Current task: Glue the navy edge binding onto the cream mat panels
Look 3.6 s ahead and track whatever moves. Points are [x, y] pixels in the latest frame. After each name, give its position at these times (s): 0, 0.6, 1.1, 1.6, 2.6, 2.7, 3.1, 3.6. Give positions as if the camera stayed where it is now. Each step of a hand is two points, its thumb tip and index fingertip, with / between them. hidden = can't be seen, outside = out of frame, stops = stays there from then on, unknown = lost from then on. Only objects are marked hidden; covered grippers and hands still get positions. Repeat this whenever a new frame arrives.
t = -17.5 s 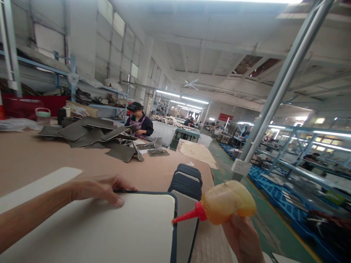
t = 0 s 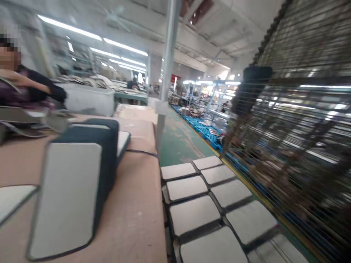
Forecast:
glue bottle with red nozzle: hidden hidden [130, 138] [125, 138] [84, 144] [85, 138] [60, 141] [38, 147]
cream mat panel with navy edge: [67, 199] [102, 178] [103, 183] outside outside outside hidden hidden

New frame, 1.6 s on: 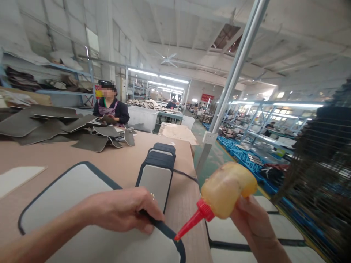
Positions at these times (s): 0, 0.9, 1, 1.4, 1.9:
glue bottle with red nozzle: [226, 190] [215, 198] [213, 192] [195, 188] [181, 188]
cream mat panel with navy edge: [90, 219] [68, 225] [66, 226] [51, 230] [49, 233]
right hand: [237, 192]/[224, 173] [223, 201]/[222, 171] [218, 202]/[222, 173] [197, 191]/[197, 172] [181, 191]/[182, 172]

